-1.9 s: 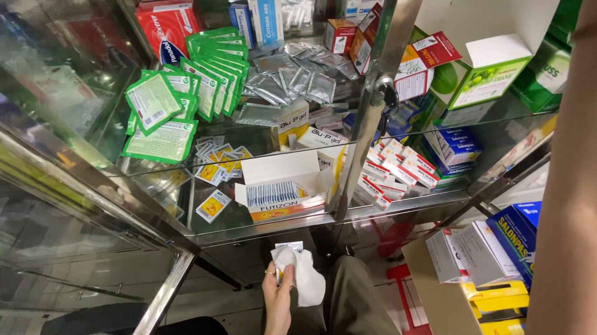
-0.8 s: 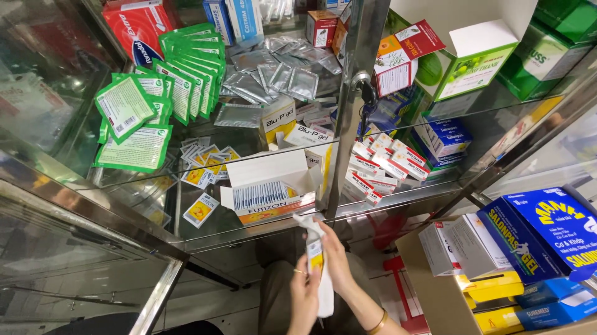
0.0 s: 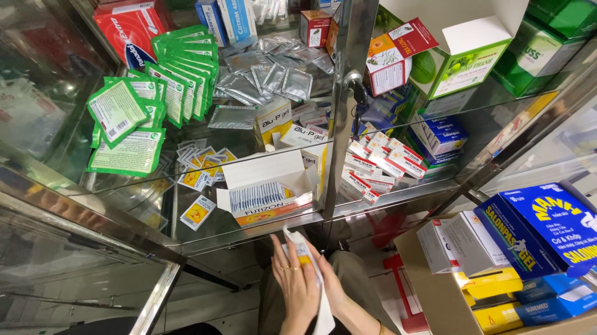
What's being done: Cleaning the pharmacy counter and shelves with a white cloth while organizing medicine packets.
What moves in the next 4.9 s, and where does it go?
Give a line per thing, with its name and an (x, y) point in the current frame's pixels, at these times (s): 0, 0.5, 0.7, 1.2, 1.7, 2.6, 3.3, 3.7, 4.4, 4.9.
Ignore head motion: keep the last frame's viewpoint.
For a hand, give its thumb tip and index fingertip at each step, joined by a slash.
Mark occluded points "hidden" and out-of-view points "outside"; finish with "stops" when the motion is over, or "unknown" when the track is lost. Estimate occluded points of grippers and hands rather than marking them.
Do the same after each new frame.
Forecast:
white cloth: (323, 298) (331, 290) (332, 288) (339, 285) (342, 289) (335, 294) (324, 280) (301, 254) (316, 295) (320, 293)
yellow and white sachet: (302, 251) (307, 260) (308, 261) (259, 209) (280, 188) hidden hidden hidden hidden hidden
yellow and white sachet: (197, 212) (197, 212) (197, 212) (197, 212) (197, 212) (200, 211) (235, 248) (259, 253) (304, 264) (300, 262)
left hand: (306, 262)/(287, 238) (296, 254)/(291, 252) (295, 256)/(292, 256) (243, 217)/(246, 214) (273, 188)/(273, 189) (197, 213)/(185, 207) (237, 250)/(230, 238) (304, 269)/(315, 254) (310, 258)/(277, 238) (307, 256)/(277, 233)
right hand: (321, 253)/(299, 237) (314, 259)/(311, 253) (318, 259)/(319, 258) (336, 255)/(332, 256) (340, 260)/(336, 258) (332, 267)/(327, 266) (326, 262)/(323, 251) (310, 263)/(308, 237) (317, 262)/(298, 262) (327, 254)/(302, 256)

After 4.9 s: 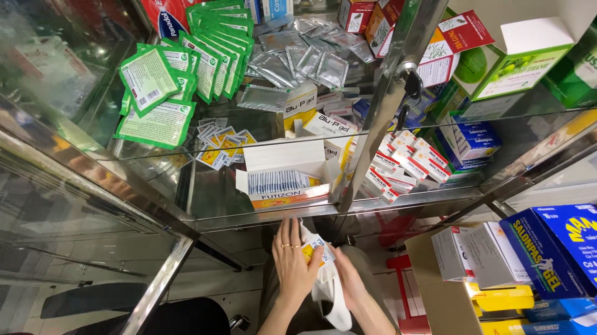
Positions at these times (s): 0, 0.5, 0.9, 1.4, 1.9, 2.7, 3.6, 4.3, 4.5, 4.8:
white cloth: (328, 284) (343, 295) (344, 281) (351, 286) (353, 290) (352, 289) (347, 289) (345, 292) (343, 292) (337, 282)
yellow and white sachet: (314, 251) (317, 264) (302, 201) (309, 172) hidden hidden hidden hidden hidden hidden
left hand: (320, 246)/(292, 219) (310, 245)/(307, 230) (284, 201)/(283, 202) (302, 161)/(298, 162) (322, 178)/(316, 171) (220, 159)/(219, 162) (235, 186)/(233, 185) (241, 176)/(229, 159) (231, 187)/(225, 169) (224, 218)/(220, 212)
right hand: (340, 247)/(314, 245) (323, 264)/(318, 257) (342, 254)/(337, 256) (345, 260)/(342, 257) (348, 264)/(345, 261) (353, 261)/(347, 259) (347, 265)/(343, 258) (342, 269)/(339, 262) (340, 270)/(337, 262) (337, 264)/(334, 254)

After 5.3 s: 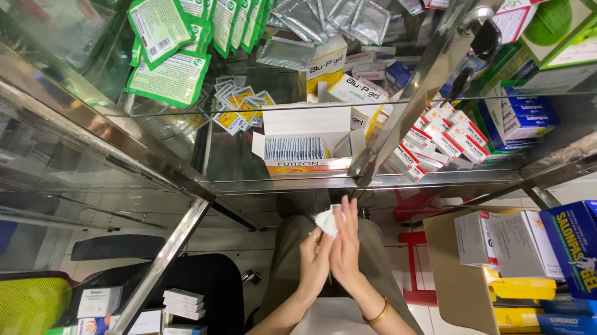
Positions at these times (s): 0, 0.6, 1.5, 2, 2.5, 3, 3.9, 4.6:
white cloth: (327, 222) (329, 248) (359, 255) (362, 257) (362, 257) (353, 244) (355, 240) (354, 254)
yellow and white sachet: (280, 195) (323, 215) (332, 230) (330, 137) hidden hidden hidden hidden
yellow and white sachet: (228, 120) (228, 120) (228, 120) (228, 120) (228, 120) (228, 120) (228, 120) (231, 164)
bunch of yellow and white sachets: (242, 100) (242, 100) (242, 100) (242, 100) (242, 100) (234, 103) (238, 118) (244, 124)
left hand: (329, 232)/(336, 225) (325, 220)/(306, 194) (334, 216)/(331, 207) (328, 130)/(324, 135) (261, 110)/(259, 115) (255, 111)/(239, 90) (266, 126)/(249, 106) (243, 174)/(222, 156)
right hand: (333, 231)/(334, 206) (340, 236)/(329, 223) (343, 236)/(339, 232) (361, 231)/(357, 229) (365, 232)/(358, 230) (354, 232)/(347, 232) (353, 235)/(350, 233) (352, 238)/(347, 238)

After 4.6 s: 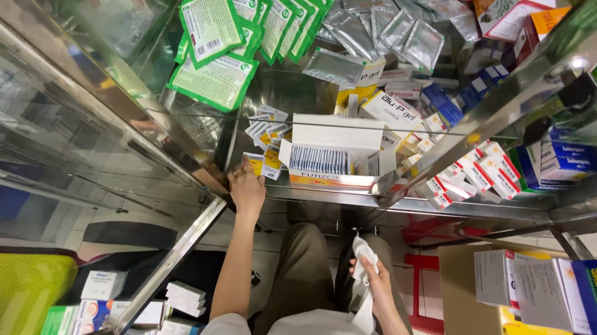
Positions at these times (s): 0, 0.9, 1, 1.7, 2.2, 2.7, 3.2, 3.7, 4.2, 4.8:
white cloth: (363, 274) (384, 241) (383, 233) (358, 243) (364, 269) (374, 267) (377, 271) (378, 273) (366, 274) (366, 268)
yellow and white sachet: (253, 165) hidden hidden (382, 265) (374, 257) (384, 232) (371, 162) (375, 168) hidden hidden
yellow and white sachet: (271, 164) (271, 164) (271, 164) (271, 164) (271, 164) (271, 164) (271, 164) (271, 164) (266, 165) (259, 165)
left hand: (262, 176)/(244, 155) (368, 268)/(375, 237) (380, 278)/(381, 246) (365, 236)/(347, 203) (366, 238)/(356, 203) (357, 232)/(353, 234) (347, 161)/(338, 171) (354, 164)/(345, 169) (287, 155)/(286, 159) (260, 171)/(254, 169)
right hand: (363, 258)/(357, 256) (381, 253)/(395, 222) (399, 241)/(404, 215) (373, 239)/(346, 228) (366, 244)/(353, 240) (392, 240)/(387, 233) (395, 247)/(385, 243) (396, 249)/(387, 246) (376, 250)/(370, 243) (378, 251)/(372, 239)

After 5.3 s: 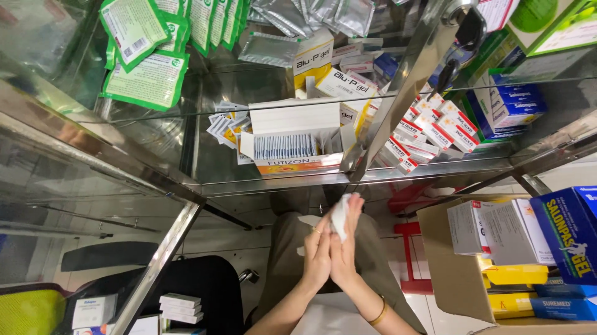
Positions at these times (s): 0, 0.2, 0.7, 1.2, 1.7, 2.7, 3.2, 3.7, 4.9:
white cloth: (340, 218) (352, 210) (340, 250) (341, 250) (350, 245) (353, 248) (352, 249) (343, 235) (355, 226)
yellow and white sachet: (270, 186) (288, 197) (343, 229) (334, 217) (311, 150) hidden hidden hidden hidden
yellow and white sachet: hidden hidden hidden hidden hidden hidden (239, 145) (268, 187) (330, 224)
left hand: (326, 228)/(331, 207) (335, 228)/(341, 214) (350, 229)/(337, 215) (332, 211)/(310, 190) (295, 156)/(292, 162) (238, 146)/(238, 147) (250, 154)/(234, 151) (273, 204)/(262, 180) (335, 222)/(335, 215)
right hand: (333, 232)/(339, 202) (345, 220)/(357, 191) (352, 213)/(321, 210) (342, 219)/(329, 215) (357, 217)/(343, 215) (363, 219)/(345, 220) (360, 222)/(343, 220) (357, 217)/(343, 204) (369, 203)/(353, 191)

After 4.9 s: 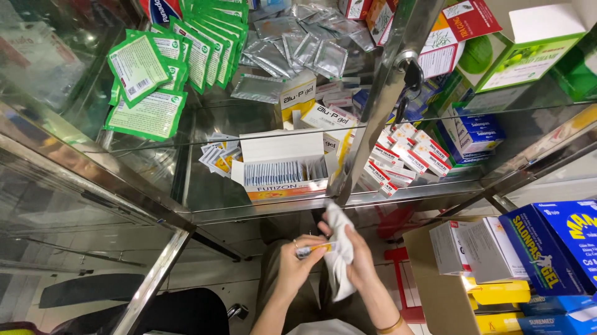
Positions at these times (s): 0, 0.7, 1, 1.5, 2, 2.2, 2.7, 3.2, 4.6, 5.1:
white cloth: (340, 249) (321, 270) (323, 275) (333, 267) (335, 268) (334, 270) (333, 273) (333, 274) (318, 256) (322, 251)
yellow and white sachet: (315, 248) (317, 239) (315, 236) (292, 188) (302, 165) hidden hidden hidden hidden hidden
yellow and white sachet: hidden hidden hidden hidden hidden hidden hidden hidden (224, 214) (298, 251)
left hand: (320, 247)/(320, 240) (330, 231)/(307, 198) (304, 223)/(293, 206) (278, 199)/(275, 205) (297, 168)/(294, 175) (303, 174)/(300, 178) (211, 157)/(211, 154) (224, 167)/(216, 168) (210, 215)/(209, 212) (307, 259)/(306, 243)
right hand: (351, 226)/(336, 214) (337, 238)/(319, 235) (326, 240)/(314, 236) (340, 237)/(328, 241) (342, 239)/(329, 245) (342, 240)/(328, 247) (342, 243)/(326, 250) (340, 245)/(324, 247) (328, 255)/(322, 246) (342, 238)/(327, 232)

